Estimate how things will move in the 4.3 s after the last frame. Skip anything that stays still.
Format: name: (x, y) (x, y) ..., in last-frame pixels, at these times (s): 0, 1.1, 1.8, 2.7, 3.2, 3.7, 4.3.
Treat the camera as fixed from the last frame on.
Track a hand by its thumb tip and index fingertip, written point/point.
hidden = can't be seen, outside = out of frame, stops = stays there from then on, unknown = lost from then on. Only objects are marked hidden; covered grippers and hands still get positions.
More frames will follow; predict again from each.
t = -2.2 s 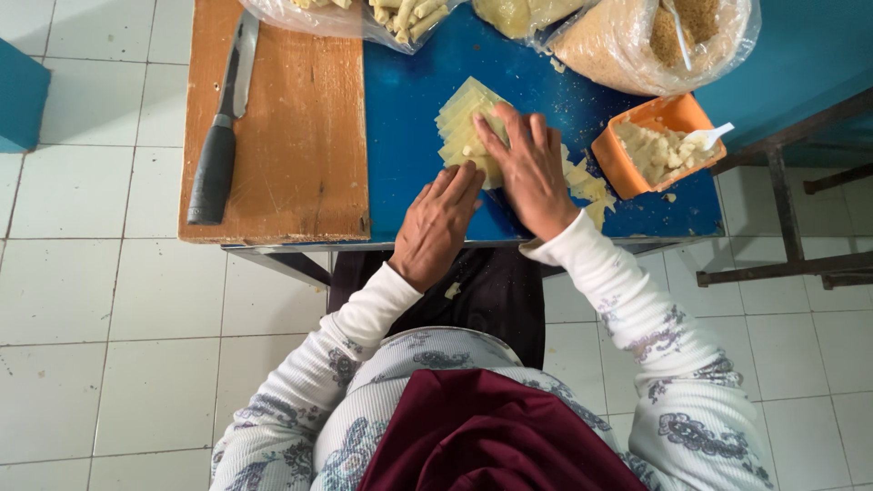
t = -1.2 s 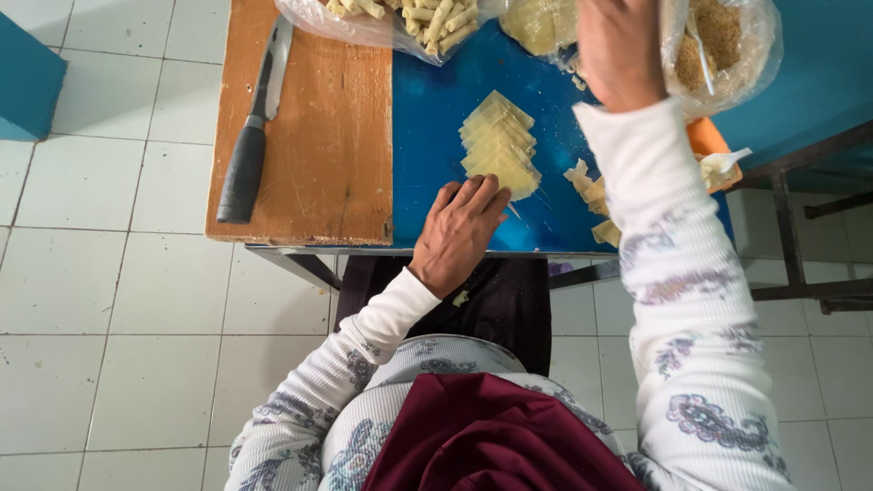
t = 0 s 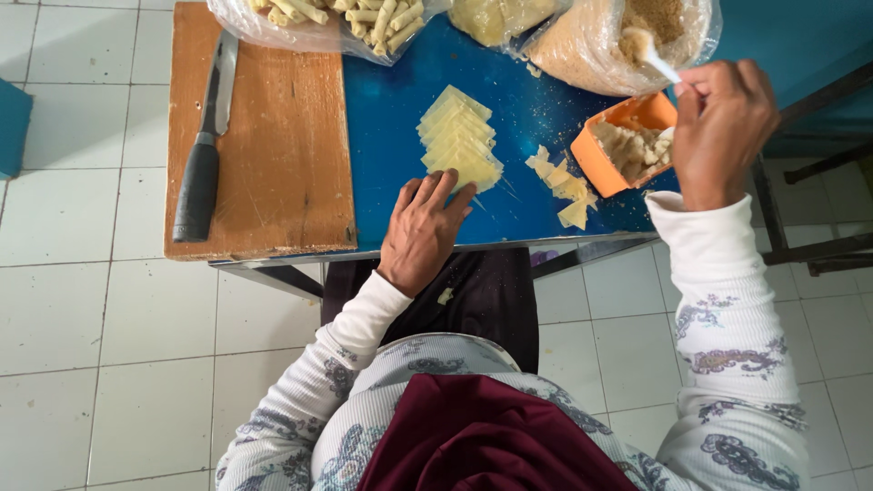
white plastic spoon: (655, 59) (499, 173) (496, 173) (646, 47) stops
left hand: (467, 212)/(471, 183) (444, 187)/(428, 174) (449, 182)/(443, 172) (461, 194)/(456, 166) (460, 182)/(457, 163) (460, 182)/(457, 165) (448, 164)/(455, 162)
right hand: (689, 90)/(688, 93) (537, 182)/(534, 175) (535, 172)/(540, 174) (513, 177)/(513, 165) (502, 189)/(506, 176) (485, 192)/(487, 167) (477, 165)/(480, 156)

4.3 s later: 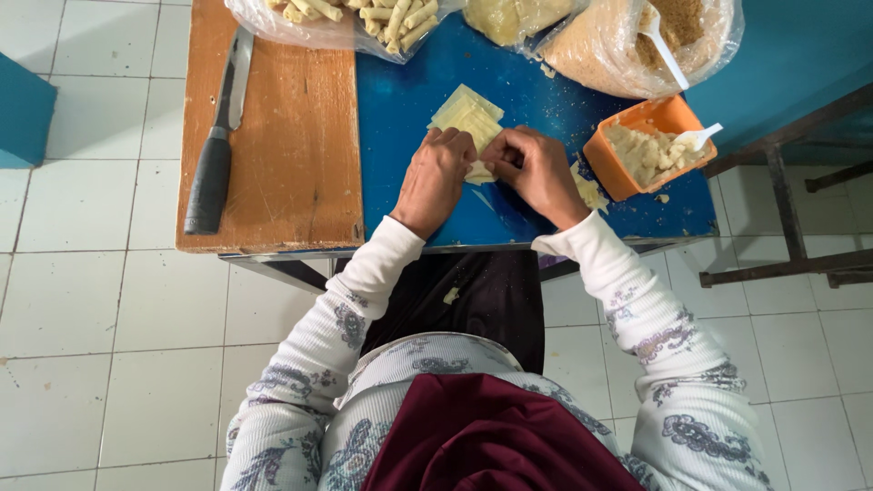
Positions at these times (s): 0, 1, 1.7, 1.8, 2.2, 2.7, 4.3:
left hand: (459, 164)/(465, 161) (460, 159)/(463, 158) (454, 174)/(466, 163) (455, 175)/(464, 165) (450, 180)/(464, 159) (445, 199)/(459, 181) (484, 212)/(488, 178)
right hand: (488, 165)/(492, 156) (481, 166)/(485, 156) (481, 168)/(484, 157) (481, 166)/(483, 158) (480, 165)/(482, 159) (489, 175)/(479, 161) outside

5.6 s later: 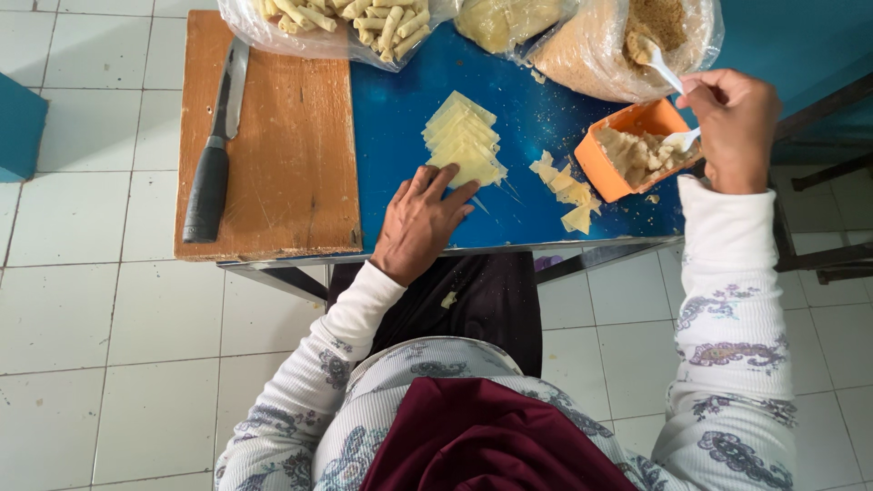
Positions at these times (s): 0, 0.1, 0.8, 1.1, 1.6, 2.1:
white plastic spoon: (659, 64) (667, 59) (491, 164) (489, 168) (590, 97) (651, 59)
left hand: (468, 210)/(473, 182) (461, 192)/(459, 166) (440, 178)/(428, 165) (435, 173)/(430, 167) (436, 171)/(435, 164) (450, 162)/(451, 156)
right hand: (688, 87)/(684, 74) (696, 79)/(691, 75) (522, 163)/(524, 160) (521, 166)/(525, 164) (640, 122)/(630, 133) (596, 108)/(580, 107)

